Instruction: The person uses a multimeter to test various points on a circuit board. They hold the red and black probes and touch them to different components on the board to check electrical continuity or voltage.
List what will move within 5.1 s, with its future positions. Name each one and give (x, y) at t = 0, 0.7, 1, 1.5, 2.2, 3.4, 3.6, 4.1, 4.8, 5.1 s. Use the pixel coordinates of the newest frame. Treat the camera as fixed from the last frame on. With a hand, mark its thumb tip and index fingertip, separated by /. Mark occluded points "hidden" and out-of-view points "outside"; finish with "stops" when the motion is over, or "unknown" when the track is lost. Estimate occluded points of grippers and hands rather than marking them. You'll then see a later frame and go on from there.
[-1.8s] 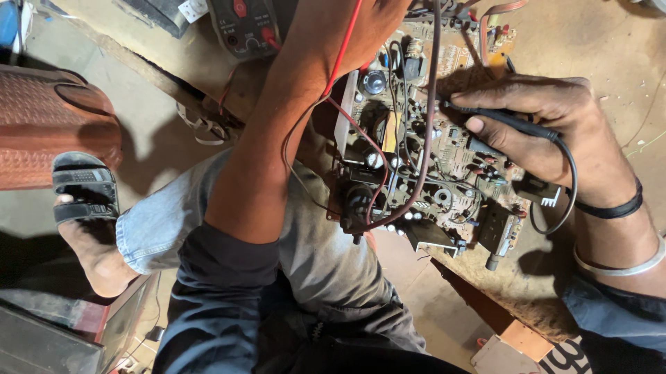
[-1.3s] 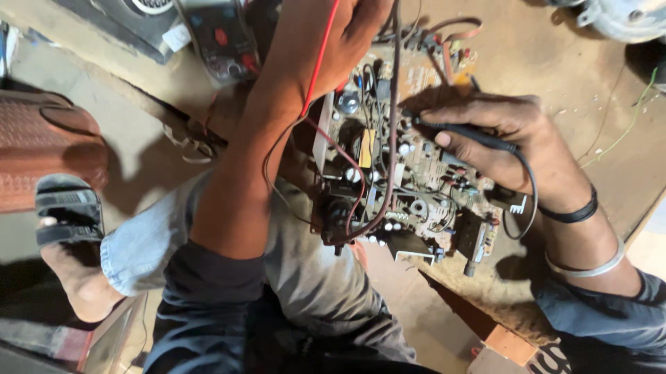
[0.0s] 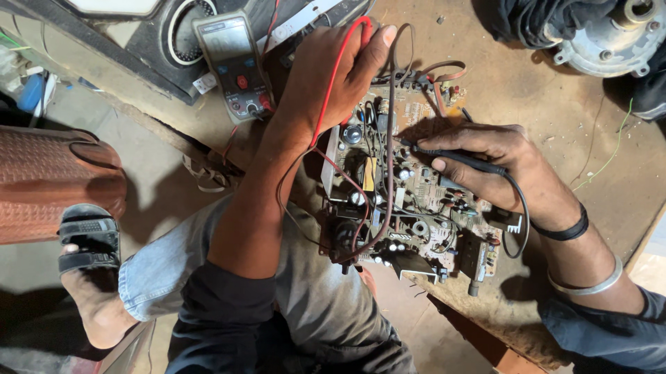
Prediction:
left hand: (392, 35)/(357, 61) (388, 36)/(351, 70) (384, 38)/(349, 74) (389, 36)/(352, 66) (388, 34)/(350, 59) (388, 31)/(357, 53) (386, 33)/(358, 54) (382, 31)/(363, 38) (383, 35)/(368, 35) (382, 31)/(358, 45)

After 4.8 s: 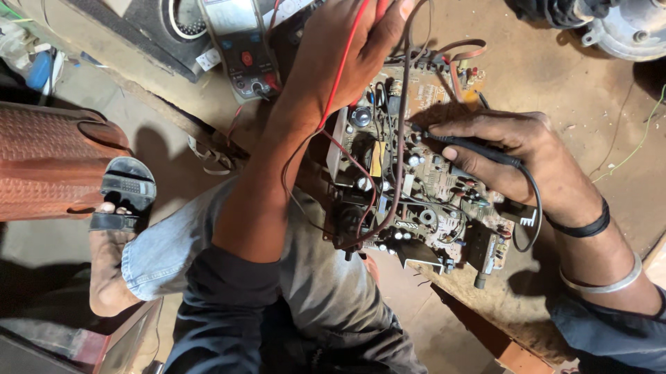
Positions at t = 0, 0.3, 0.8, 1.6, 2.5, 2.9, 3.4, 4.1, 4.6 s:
black multimeter probe: (473, 146) (474, 146) (483, 138) (480, 137) (487, 128) (483, 133) (473, 133) stops
red multimeter probe: (381, 9) (380, 8) (378, 10) (373, 19) (377, 37) (366, 19) (363, 32) (362, 36) hidden
left hand: (406, 9)/(389, 8) (406, 4)/(378, 20) (398, 6)/(377, 20) (397, 22)/(376, 28) (397, 47)/(374, 45) (382, 44)/(366, 69) (379, 52)/(368, 67) (377, 52)/(374, 57) (377, 48)/(366, 63)
right hand: (452, 154)/(441, 129) (454, 154)/(442, 131) (464, 139)/(445, 109) (461, 139)/(443, 111) (467, 133)/(450, 105) (464, 137)/(445, 106) (453, 139)/(441, 107) stops

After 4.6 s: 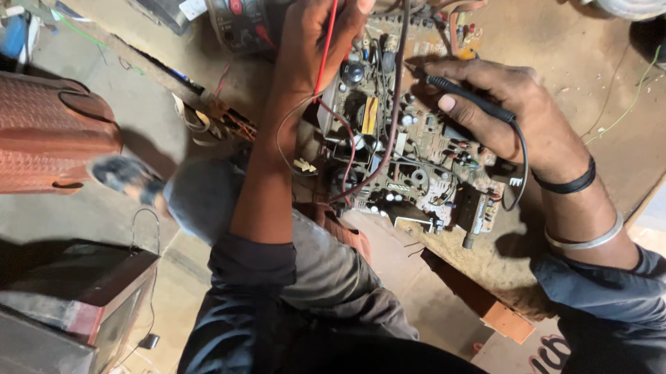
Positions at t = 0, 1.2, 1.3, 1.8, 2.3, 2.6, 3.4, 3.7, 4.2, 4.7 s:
black multimeter probe: (468, 97) (506, 80) (503, 80) (504, 78) (503, 81) (506, 88) (502, 89) stops
left hand: (368, 1)/(357, 20) (371, 4)/(355, 32) stops
right hand: (446, 100)/(434, 68) (450, 108)/(448, 96) (448, 107)/(449, 94) (452, 108)/(452, 98) (447, 106)/(456, 99) (447, 111)/(449, 101) (449, 109)/(449, 99) (447, 109)/(447, 98) stops

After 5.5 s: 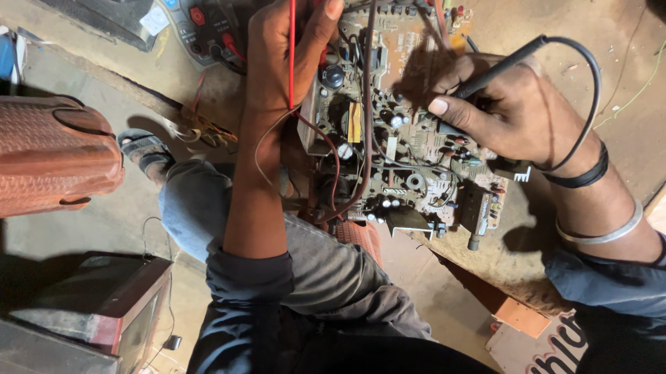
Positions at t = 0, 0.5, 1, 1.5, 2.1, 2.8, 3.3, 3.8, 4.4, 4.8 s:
red multimeter probe: (317, 8) (323, 55) (324, 53) (324, 52) (327, 48) (320, 11) (317, 1) outside outside outside
left hand: (336, 2)/(326, 33) (335, 5)/(329, 23) (336, 3)/(332, 15) (336, 2)/(332, 22) (338, 0)/(331, 30) (337, 1)/(329, 21) outside/(325, 29) outside/(325, 30) outside/(331, 26) (336, 3)/(330, 22)

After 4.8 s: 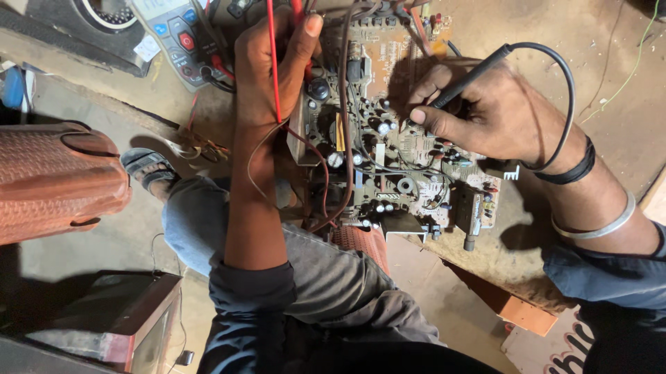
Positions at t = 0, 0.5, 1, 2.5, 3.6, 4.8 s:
red multimeter probe: (298, 15) (301, 10) (302, 16) (298, 19) outside outside
left hand: (315, 21)/(312, 38) (319, 21)/(316, 39) (316, 24)/(315, 41) (315, 25)/(314, 39) (314, 25)/(311, 53) (318, 28)/(313, 43)

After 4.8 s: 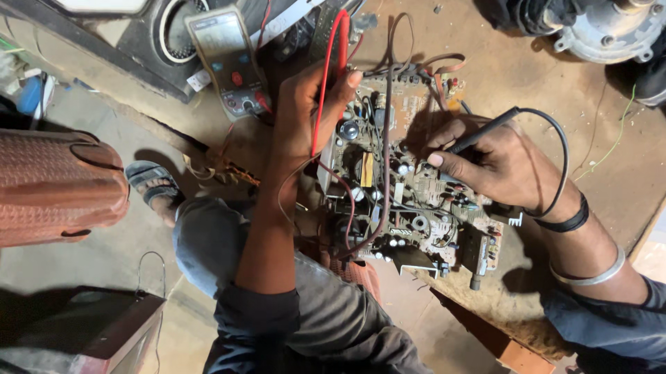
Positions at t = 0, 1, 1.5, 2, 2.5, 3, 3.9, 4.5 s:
black multimeter probe: (478, 134) (483, 132) (485, 132) (461, 102) (440, 76) hidden hidden (485, 123)
red multimeter probe: (342, 50) (341, 51) (338, 48) hidden hidden hidden (661, 208) (361, 38)
left hand: (359, 78)/(349, 88) (358, 72)/(346, 91) (353, 75)/(343, 94) (450, 87)/(454, 39) outside outside (645, 232)/(631, 225) (368, 50)/(360, 61)
right hand: (436, 163)/(435, 156) (440, 155)/(441, 148) (439, 151)/(444, 144) (422, 164)/(408, 144) (421, 118)/(423, 110) (404, 94)/(402, 73) (628, 319)/(627, 321) (439, 137)/(444, 134)

